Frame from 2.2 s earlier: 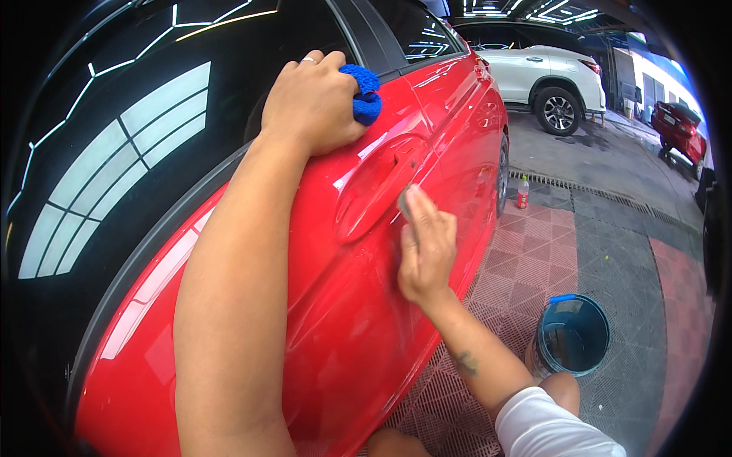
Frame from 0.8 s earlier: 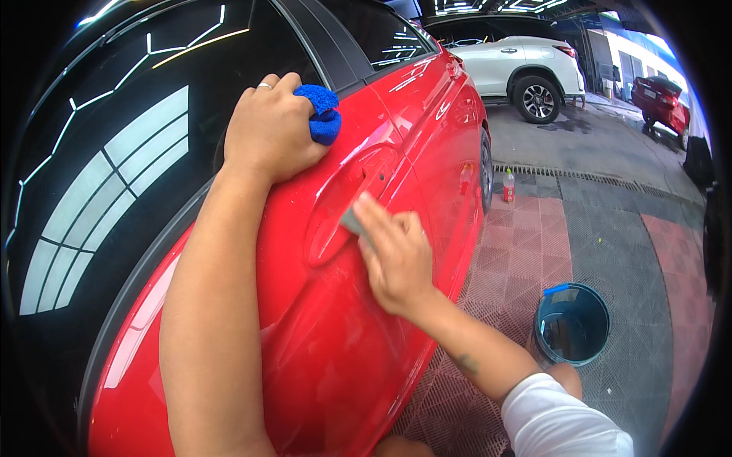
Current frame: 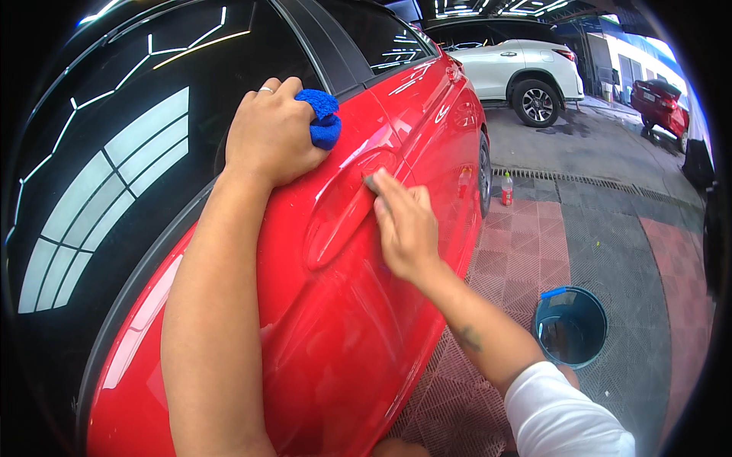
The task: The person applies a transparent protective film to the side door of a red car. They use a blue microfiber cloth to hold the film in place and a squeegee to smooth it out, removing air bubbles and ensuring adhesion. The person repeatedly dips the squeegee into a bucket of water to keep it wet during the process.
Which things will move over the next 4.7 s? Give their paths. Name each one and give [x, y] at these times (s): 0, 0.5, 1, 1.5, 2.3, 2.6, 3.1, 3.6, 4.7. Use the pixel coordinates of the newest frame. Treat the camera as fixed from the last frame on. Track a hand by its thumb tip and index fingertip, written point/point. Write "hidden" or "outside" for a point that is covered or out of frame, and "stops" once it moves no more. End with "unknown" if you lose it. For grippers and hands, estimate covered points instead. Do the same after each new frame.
small grey smoothing pad: [372, 183] [379, 177] [388, 191] [387, 182] [392, 181] [375, 213] [340, 276] [399, 211] [338, 271]
blue microfiber cloth: [320, 119] [321, 117] [329, 121] [328, 119] [328, 126] [328, 128] [332, 125] [340, 122] [306, 140]
left hand: [318, 141]/[297, 128] [319, 138]/[298, 126] [323, 143]/[304, 129] [325, 143]/[305, 130] [325, 147]/[304, 135] [329, 147]/[305, 136] [328, 146]/[305, 134] [331, 146]/[314, 130] [299, 160]/[277, 157]
right hand: [374, 212]/[376, 180] [386, 205]/[386, 174] [389, 213]/[389, 180] [390, 210]/[389, 180] [397, 202]/[394, 176] [408, 189]/[406, 163] [351, 284]/[349, 248] [400, 230]/[400, 203] [356, 275]/[344, 241]

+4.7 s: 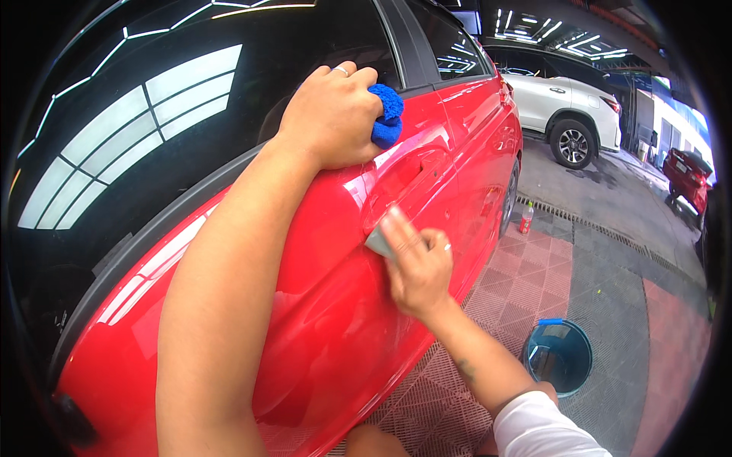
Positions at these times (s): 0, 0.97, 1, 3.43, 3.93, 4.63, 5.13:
small grey smoothing pad: [380, 240] [421, 186] [428, 174] [406, 212] [391, 221] [416, 212] [403, 224]
blue microfiber cloth: [385, 114] [394, 108] [395, 110] hidden hidden hidden [397, 134]
right hand: [394, 248]/[394, 213] [428, 200]/[422, 176] [438, 188]/[432, 167] [398, 217]/[409, 203] [383, 226]/[398, 214] [394, 222]/[407, 210] [372, 232]/[387, 218]

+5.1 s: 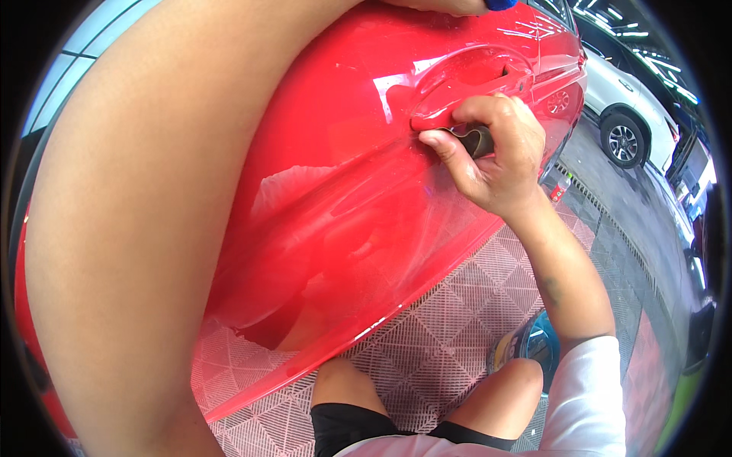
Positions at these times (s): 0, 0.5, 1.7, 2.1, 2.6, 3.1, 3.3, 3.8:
small grey smoothing pad: [474, 139] [451, 146] [461, 160] [512, 123] [450, 159] [540, 172] [506, 135] [586, 205]
blue microfiber cloth: [500, 3] hidden [506, 8] [507, 6] outside [477, 9] [472, 6] [475, 1]
left hand: outside outside [478, 6]/outside [481, 13]/outside [452, 13]/outside [459, 23]/outside stops
right hand: [417, 136]/[450, 120] [405, 118]/[438, 99] [434, 120]/[456, 145] [485, 99]/[496, 121] [444, 123]/[458, 142] [556, 175]/[538, 156] [484, 148]/[514, 122] [569, 222]/[582, 194]

